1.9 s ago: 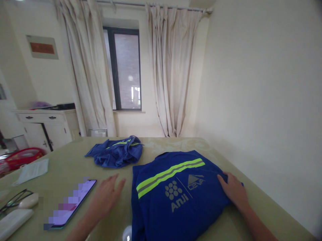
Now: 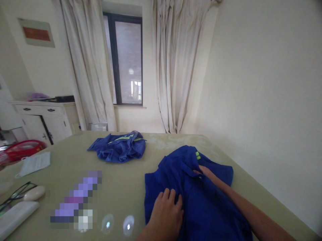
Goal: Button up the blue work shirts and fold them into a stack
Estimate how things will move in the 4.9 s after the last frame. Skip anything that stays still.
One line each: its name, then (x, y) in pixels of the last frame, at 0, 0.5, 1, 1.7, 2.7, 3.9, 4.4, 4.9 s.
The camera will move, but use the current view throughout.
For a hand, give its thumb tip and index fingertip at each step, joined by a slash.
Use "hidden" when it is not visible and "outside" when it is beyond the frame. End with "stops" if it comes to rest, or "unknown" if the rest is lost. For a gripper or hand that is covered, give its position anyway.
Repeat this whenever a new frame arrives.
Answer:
blue work shirt with reflective stripes: (194, 194) (191, 209) (199, 211) (184, 193) (179, 175) (174, 172) stops
left hand: (182, 212)/(183, 196) (178, 197)/(182, 191) (153, 229)/(158, 217) (160, 159)/(160, 152) (137, 145)/(133, 140) (165, 182)/(174, 179) (179, 189)/(183, 192) (175, 180)/(177, 184)
right hand: (192, 170)/(188, 167) (192, 209)/(181, 184) (197, 197)/(196, 183) (192, 147)/(191, 139) (216, 162)/(216, 153) (182, 189)/(185, 190) (180, 194)/(181, 185) (180, 186)/(179, 182)

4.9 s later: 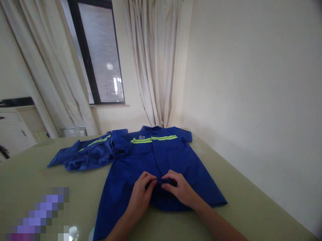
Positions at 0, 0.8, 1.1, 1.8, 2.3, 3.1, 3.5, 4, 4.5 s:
left hand: (156, 180)/(159, 183) (157, 184)/(163, 181) (159, 190)/(166, 187) (157, 185)/(164, 182) (164, 182)/(167, 184) (162, 172)/(162, 178) (156, 186)/(166, 177) (157, 182)/(161, 186) (154, 165)/(156, 166)
right hand: (161, 185)/(160, 181) (164, 181)/(164, 185) (165, 177)/(168, 184) (164, 191)/(163, 177) (175, 176)/(171, 177) (165, 179)/(163, 182) (172, 176)/(165, 169) (167, 167)/(160, 161) (163, 167)/(163, 170)

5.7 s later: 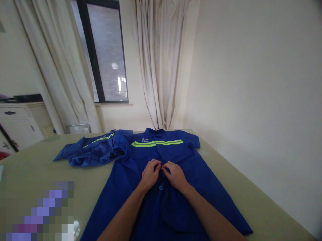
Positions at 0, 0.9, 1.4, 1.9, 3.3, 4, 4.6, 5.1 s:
blue work shirt with reflective stripes: (161, 178) (163, 187) stops
left hand: (158, 165)/(162, 165) (165, 188)/(170, 178) (159, 163)/(159, 169) (159, 166)/(161, 163) (159, 163)/(161, 163) (159, 164)/(161, 162) (159, 169)/(165, 161) (159, 171)/(165, 160)
right hand: (163, 168)/(162, 170) (164, 170)/(167, 171) (169, 164)/(164, 164) (163, 168)/(162, 168) (162, 168)/(161, 166) (163, 166)/(160, 168) (165, 163)/(163, 166) (166, 164)/(165, 166)

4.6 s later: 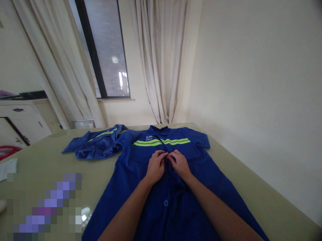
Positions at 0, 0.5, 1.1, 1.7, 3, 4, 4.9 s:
left hand: (162, 161)/(168, 154) (163, 163)/(169, 153) (164, 166)/(168, 157) (163, 165)/(164, 164) (162, 153)/(163, 153) (164, 161)/(164, 151) (167, 213)/(169, 186)
right hand: (168, 156)/(166, 158) (169, 156)/(168, 158) (178, 157)/(173, 153) (168, 155)/(166, 152) (164, 154)/(163, 156) (166, 147)/(162, 140) (178, 146)/(175, 150)

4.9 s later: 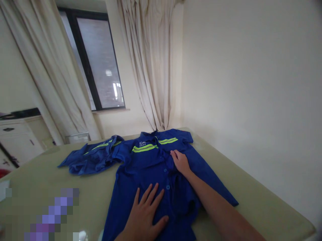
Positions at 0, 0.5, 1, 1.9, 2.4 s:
blue work shirt with reflective stripes: (164, 179) (162, 180) (162, 189) (161, 185) (124, 138)
right hand: (171, 152)/(170, 156) (202, 211)/(199, 210) (208, 198)/(215, 205) (203, 168)/(198, 166) (204, 168)/(201, 170)

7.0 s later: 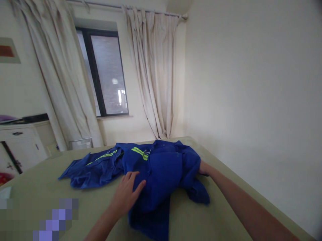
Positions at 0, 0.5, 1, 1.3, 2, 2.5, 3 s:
blue work shirt with reflective stripes: (161, 177) (165, 177) (168, 177) (163, 174) (162, 188) (160, 184) (158, 181)
left hand: (143, 180)/(141, 173) (129, 165)/(132, 158) (130, 190)/(133, 178) (139, 164)/(144, 158) (154, 204)/(152, 188) (149, 184)/(150, 175) (173, 186)/(173, 187)

